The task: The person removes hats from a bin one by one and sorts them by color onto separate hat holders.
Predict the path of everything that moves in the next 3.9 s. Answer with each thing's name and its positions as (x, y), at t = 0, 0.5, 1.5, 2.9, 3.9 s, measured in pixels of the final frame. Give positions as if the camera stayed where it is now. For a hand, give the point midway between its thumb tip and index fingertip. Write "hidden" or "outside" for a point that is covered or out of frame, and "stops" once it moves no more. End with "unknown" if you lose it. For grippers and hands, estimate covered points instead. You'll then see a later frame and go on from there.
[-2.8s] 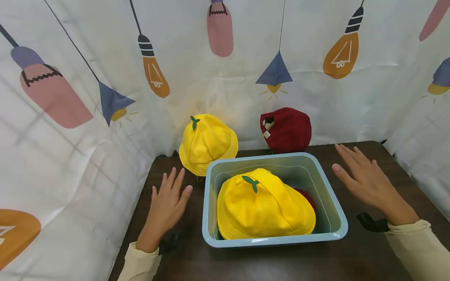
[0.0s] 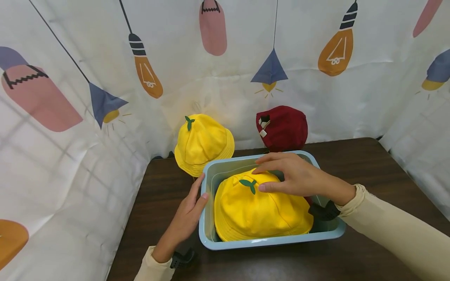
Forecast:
yellow bucket hat with green sprout: (261, 206) (261, 206) (261, 205) (259, 197) (258, 187)
right hand: (251, 183) (252, 184) (251, 182) (252, 166) (251, 148)

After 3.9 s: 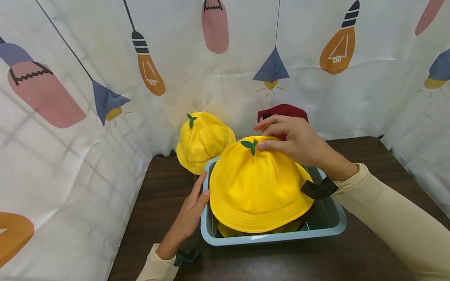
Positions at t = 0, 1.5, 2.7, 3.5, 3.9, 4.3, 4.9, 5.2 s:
yellow bucket hat with green sprout: (259, 184) (240, 149) (218, 134) (199, 122) (188, 118) (178, 114) (172, 116) (177, 118)
right hand: (253, 145) (235, 113) (208, 96) (187, 87) (174, 82) (164, 78) (158, 81) (168, 84)

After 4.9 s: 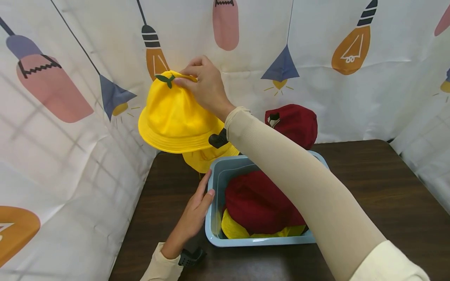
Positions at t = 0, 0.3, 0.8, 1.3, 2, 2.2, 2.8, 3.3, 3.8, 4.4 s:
yellow bucket hat with green sprout: (180, 114) (185, 116) (194, 123) (198, 129) (204, 138) (204, 138) (206, 138) stops
right hand: (167, 78) (177, 80) (187, 89) (193, 98) (197, 108) (197, 109) (201, 108) (213, 105) (218, 111) (219, 121)

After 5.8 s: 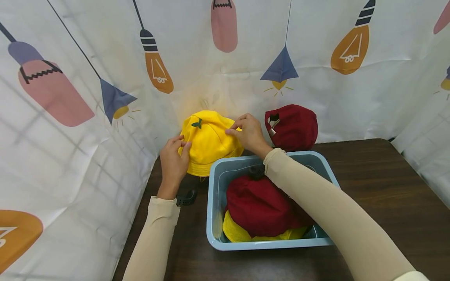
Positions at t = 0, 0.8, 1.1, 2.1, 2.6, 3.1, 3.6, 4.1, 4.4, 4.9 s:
left hand: (180, 145) (183, 149) (183, 150) (182, 143) (185, 142) (194, 153) (203, 171) (208, 179) stops
right hand: (221, 133) (222, 136) (221, 137) (215, 133) (221, 127) (236, 146) (244, 164) (243, 176) (242, 183) (245, 188)

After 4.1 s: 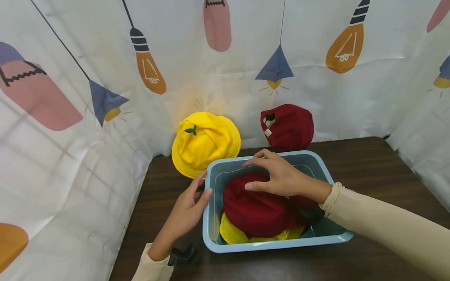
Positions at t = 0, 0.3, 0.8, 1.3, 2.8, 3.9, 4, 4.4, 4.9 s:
dark red baseball cap: (263, 207) (263, 207) (263, 207) (262, 208) (267, 195) (276, 160) (277, 155) (280, 133) (288, 114)
right hand: (239, 178) (238, 185) (241, 190) (243, 192) (266, 171) (281, 128) (283, 122) (293, 101) (301, 79)

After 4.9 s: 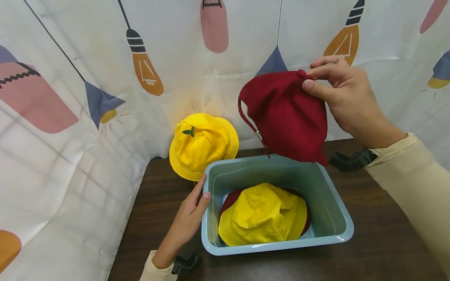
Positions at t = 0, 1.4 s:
dark red baseball cap: (286, 114) (297, 92)
right hand: (299, 79) (311, 60)

